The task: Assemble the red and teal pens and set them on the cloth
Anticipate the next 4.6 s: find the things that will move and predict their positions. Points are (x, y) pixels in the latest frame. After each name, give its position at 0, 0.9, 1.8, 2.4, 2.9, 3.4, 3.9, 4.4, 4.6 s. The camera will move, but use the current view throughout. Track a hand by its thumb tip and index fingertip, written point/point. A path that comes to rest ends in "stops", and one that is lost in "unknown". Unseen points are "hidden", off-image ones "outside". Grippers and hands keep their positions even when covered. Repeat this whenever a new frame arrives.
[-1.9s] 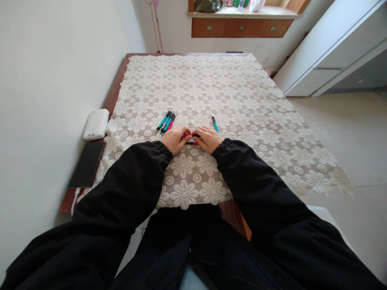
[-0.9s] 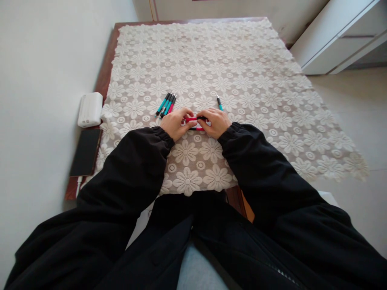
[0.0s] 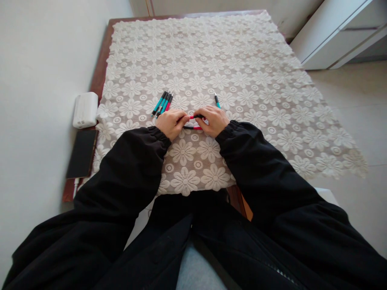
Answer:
red pen barrel: (190, 118) (186, 115) (184, 112) (185, 113) (186, 114) (184, 113) (188, 115) stops
black pen grip section: (198, 117) (200, 114) (204, 113) (204, 113) (204, 113) (208, 111) hidden hidden hidden
left hand: (190, 117)/(188, 121) (187, 117)/(190, 116) (183, 114)/(189, 111) (184, 113)/(190, 114) (184, 115)/(191, 114) (183, 114)/(189, 112) (188, 119)/(192, 115) stops
right hand: (196, 120)/(193, 118) (200, 117)/(193, 116) (205, 115)/(198, 114) (204, 115)/(198, 114) (204, 115)/(198, 114) (207, 113)/(200, 112) (199, 119)/(191, 118) stops

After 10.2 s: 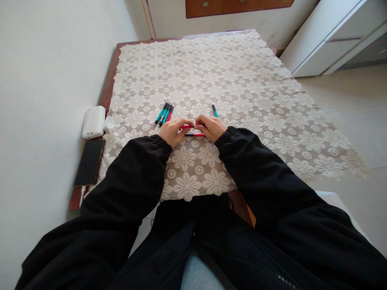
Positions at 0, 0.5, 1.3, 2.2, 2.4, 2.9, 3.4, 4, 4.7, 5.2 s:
red pen barrel: (188, 126) (187, 125) (188, 126) (187, 125) (187, 125) (187, 126) (187, 125) (187, 123) (186, 120) (187, 115)
left hand: (189, 129)/(192, 125) (188, 128)/(191, 124) (188, 128)/(191, 125) (189, 126)/(191, 123) (190, 125)/(190, 127) (191, 126)/(189, 125) (190, 126)/(189, 125) (188, 123)/(189, 124) (188, 122)/(188, 120) (179, 114)/(170, 107)
right hand: (195, 126)/(195, 125) (196, 125)/(193, 125) (194, 126)/(196, 127) (194, 126)/(195, 128) (193, 128)/(193, 128) (194, 125)/(196, 128) (195, 125)/(201, 132) (195, 123)/(203, 131) (196, 122)/(206, 130) (198, 119)/(205, 128)

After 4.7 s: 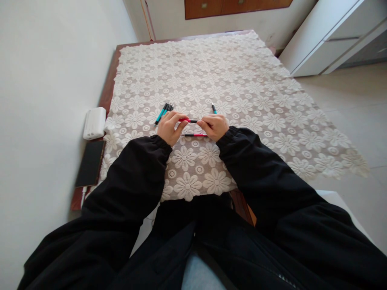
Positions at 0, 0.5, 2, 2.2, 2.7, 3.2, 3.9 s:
red pen barrel: (186, 120) (187, 115) (192, 114) stops
black pen grip section: (193, 122) (196, 118) (202, 115) (203, 116) hidden hidden hidden
left hand: (188, 122)/(188, 120) (179, 114)/(170, 107) (177, 114)/(171, 109) (180, 116)/(172, 112) (183, 119)/(178, 116) (181, 117)/(176, 114) (179, 115)/(173, 113)
right hand: (196, 122)/(206, 131) (198, 119)/(204, 128) (202, 117)/(198, 118) stops

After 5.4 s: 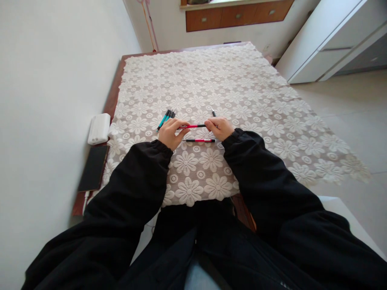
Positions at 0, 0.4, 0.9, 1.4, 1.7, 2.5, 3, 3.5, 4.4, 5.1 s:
red pen barrel: (191, 126) (187, 126) (187, 127) (188, 128) (189, 129) (187, 129) (181, 122) (180, 123) (178, 121) (180, 123)
black pen grip section: (201, 126) (196, 123) (196, 127) (196, 128) (197, 129) (195, 127) (187, 117) (186, 118) (185, 116) (187, 120)
red and black pen: (199, 140) (199, 140) (199, 140) (199, 140) (199, 140) (199, 140) (205, 131) (213, 121) stops
left hand: (190, 129)/(188, 127) (187, 127)/(187, 127) (188, 129)/(188, 128) (190, 130)/(190, 128) (191, 131)/(190, 130) (185, 127)/(185, 133) (178, 121)/(181, 126) (179, 121)/(181, 126) (178, 123)/(179, 119) (180, 126)/(182, 122)
right hand: (203, 122)/(209, 132) (203, 123)/(204, 129) (208, 123)/(202, 123) (200, 128)/(201, 134) (200, 127)/(204, 135) (197, 129)/(198, 125) (201, 131)/(206, 133) (208, 120)/(213, 120) (188, 147)/(179, 140) (188, 144)/(186, 145)

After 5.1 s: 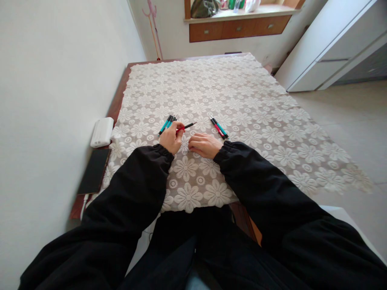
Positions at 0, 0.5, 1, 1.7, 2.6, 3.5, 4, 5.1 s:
red pen barrel: (181, 129) (183, 132) (184, 132) (188, 136) (188, 137) (188, 137) (184, 135) (183, 134)
black pen grip section: (189, 126) (190, 128) (192, 131) (195, 135) (196, 136) (195, 136) (198, 132) hidden
left hand: (181, 131)/(184, 128) (183, 134)/(185, 130) (184, 134)/(186, 132) (190, 138)/(190, 137) (191, 138)/(189, 142) (192, 138)/(189, 142) (187, 135)/(187, 137) (187, 132)/(185, 134)
right hand: (189, 150)/(187, 151) (187, 152)/(188, 153) (192, 147)/(192, 148) (196, 136)/(199, 139) (196, 137)/(198, 137) (196, 136)/(198, 137) (201, 133)/(197, 133) (197, 134)/(202, 140)

